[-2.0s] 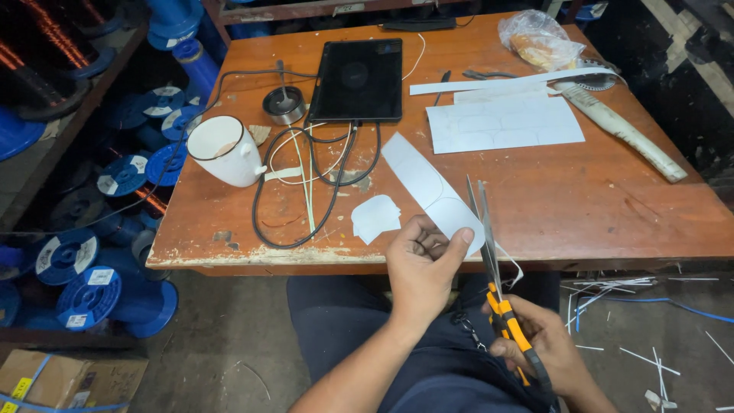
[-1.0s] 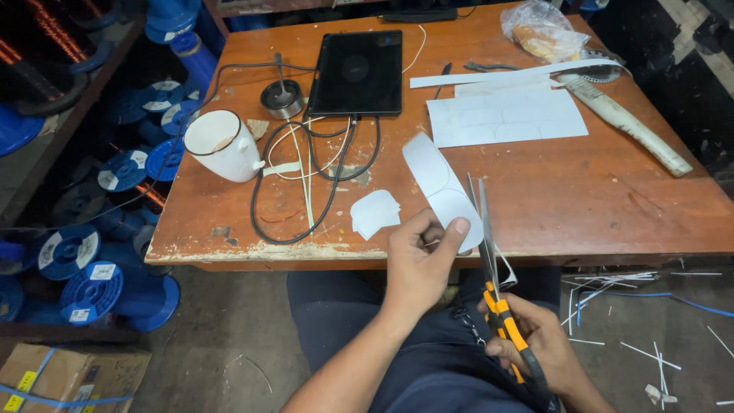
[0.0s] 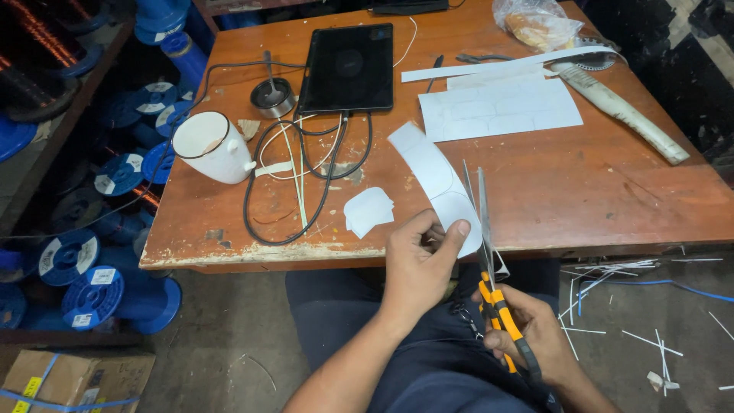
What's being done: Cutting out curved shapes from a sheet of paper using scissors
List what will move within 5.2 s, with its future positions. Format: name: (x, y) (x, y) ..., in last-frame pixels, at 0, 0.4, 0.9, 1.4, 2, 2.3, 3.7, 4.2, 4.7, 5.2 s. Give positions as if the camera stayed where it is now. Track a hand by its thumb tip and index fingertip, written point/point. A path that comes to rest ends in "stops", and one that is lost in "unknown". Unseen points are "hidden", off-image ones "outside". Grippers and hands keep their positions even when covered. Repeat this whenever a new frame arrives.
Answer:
white paper strip with traced outlines: (437, 182) (434, 176) (434, 171) (449, 178) (446, 177) (444, 164) (483, 172) (478, 183) (496, 171) (511, 194)
left hand: (465, 223)/(447, 252) (460, 223)/(437, 253) (454, 217)/(437, 246) (457, 218)/(453, 225) (458, 217)/(446, 239) (454, 217)/(447, 236) (475, 231)/(463, 257) (472, 229)/(463, 256) (466, 233)/(452, 255) (459, 237)/(438, 255)

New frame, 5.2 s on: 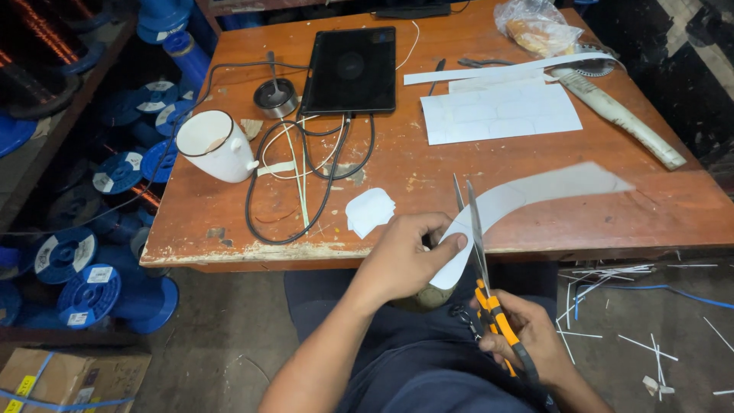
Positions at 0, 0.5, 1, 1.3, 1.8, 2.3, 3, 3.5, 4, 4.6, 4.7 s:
orange and black scissors: (485, 294) (486, 298) (483, 298) (484, 298) (485, 295) (480, 274) (479, 266) (479, 266) (488, 261) stops
white paper strip with traced outlines: (514, 195) (525, 194) (510, 199) (536, 201) (536, 228) (544, 202) (522, 183) (531, 216) (540, 251) stops
rounded white paper cutout: hidden hidden hidden hidden hidden hidden (447, 205) (409, 215) (370, 227) (371, 211) (371, 211)
left hand: (462, 237)/(441, 255) (461, 237)/(431, 252) (460, 239)/(427, 247) (461, 240)/(428, 247) (458, 239)/(436, 246) (463, 214)/(433, 210) (463, 205)/(444, 205) (475, 248)/(472, 251) (365, 214)/(360, 195) (448, 266)/(449, 236) (471, 282)/(470, 241)
right hand: (476, 342)/(471, 310) (475, 343)/(471, 312) (473, 346)/(469, 314) (474, 345)/(470, 313) (474, 344)/(472, 312) (468, 315)/(468, 294) (466, 299)/(467, 286) (472, 295)/(467, 286) (475, 288)/(468, 265) (473, 290)/(465, 264) (473, 291)/(481, 292)

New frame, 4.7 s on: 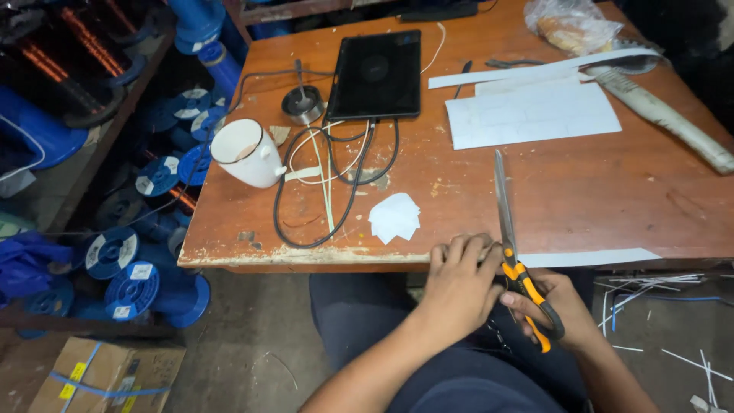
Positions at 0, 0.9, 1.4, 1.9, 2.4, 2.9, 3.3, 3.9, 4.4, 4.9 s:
orange and black scissors: (513, 266) (526, 267) (546, 289) (544, 266) (539, 274) (574, 342) (534, 324) (535, 323) (528, 312) (505, 291)
white paper strip with traced outlines: (576, 258) (464, 226) (476, 238) (476, 259) (491, 261) (422, 234) (407, 101) (464, 98) (427, 219) (428, 245)
left hand: (499, 289)/(498, 247) (490, 287)/(488, 277) (482, 276)/(491, 284) (504, 322)/(505, 327) (501, 313)/(503, 314) (460, 246)/(453, 239) (469, 100)/(465, 90) (528, 88)/(534, 86) (488, 220)/(479, 201) (482, 239)/(475, 231)
right hand: (501, 297)/(510, 299) (513, 300)/(510, 250) (521, 333)/(524, 273) (505, 300)/(516, 268) (509, 314)/(513, 282) outside/(547, 336) (540, 399)/(512, 326) (542, 384)/(509, 330) (533, 377)/(503, 320) (502, 352)/(484, 299)

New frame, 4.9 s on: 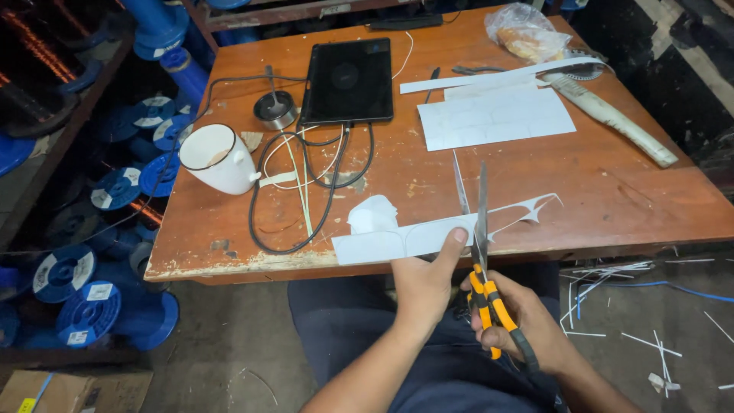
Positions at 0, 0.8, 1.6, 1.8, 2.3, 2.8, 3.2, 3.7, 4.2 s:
white paper strip with traced outlines: (406, 241) (408, 242) (405, 239) (403, 236) (401, 228) (401, 219) (402, 214) (410, 197) (410, 186)
left hand: (458, 230)/(451, 224) (458, 227)/(441, 212) (456, 227)/(449, 224) (456, 228)/(448, 221) (456, 229)/(444, 231) (456, 230)/(452, 238) (453, 232)/(445, 236) (450, 228)/(443, 220) (449, 226)/(442, 220)
right hand: (482, 337)/(462, 290) (472, 325)/(462, 291) (471, 327)/(463, 294) (471, 328)/(464, 296) (472, 332)/(466, 300) stops

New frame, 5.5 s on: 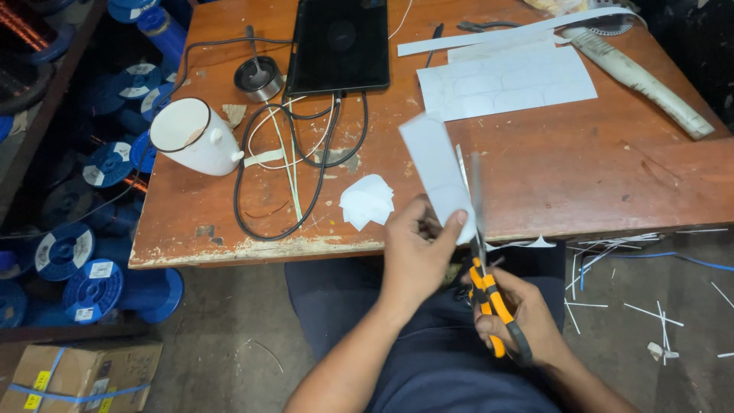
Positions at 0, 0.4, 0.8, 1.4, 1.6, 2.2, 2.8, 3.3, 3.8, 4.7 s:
white paper strip with traced outlines: (439, 177) (444, 180) (458, 190) (455, 174) (455, 173) (458, 180) (454, 189) (455, 189) (453, 187) (469, 199)
left hand: (461, 213)/(444, 232) (467, 218)/(450, 234) (466, 217)/(445, 236) (465, 211)/(452, 234) (464, 209)/(450, 235) (459, 201)/(446, 229) (464, 214)/(454, 237) (465, 214)/(456, 238) (458, 207)/(457, 227) (470, 219)/(463, 244)

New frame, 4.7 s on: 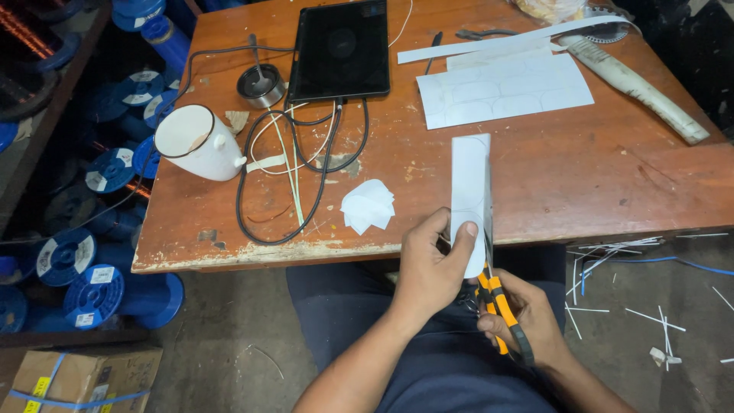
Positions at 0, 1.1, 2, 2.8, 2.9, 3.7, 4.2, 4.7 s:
orange and black scissors: (489, 278) (491, 284) (487, 288) (489, 288) (489, 288) (487, 284) (513, 275) (615, 259)
white paper strip with traced outlines: (469, 204) (484, 205) (490, 209) (502, 216) (507, 215) (511, 207) (487, 199) (552, 268)
rounded white paper cutout: hidden hidden hidden hidden hidden (451, 222) (447, 217) (486, 286)
left hand: (470, 224)/(463, 248) (468, 228)/(461, 242) (462, 229)/(434, 239) (459, 230)/(432, 240) (460, 226)/(439, 231) (467, 216)/(446, 224) (463, 211)/(440, 221) (493, 284)/(494, 272)
right hand: (475, 318)/(470, 283) (477, 332)/(475, 294) (476, 335)/(472, 296) (474, 336)/(473, 297) (475, 334)/(474, 296) (471, 329)/(472, 296) (492, 326)/(489, 278) (546, 276)/(551, 279)

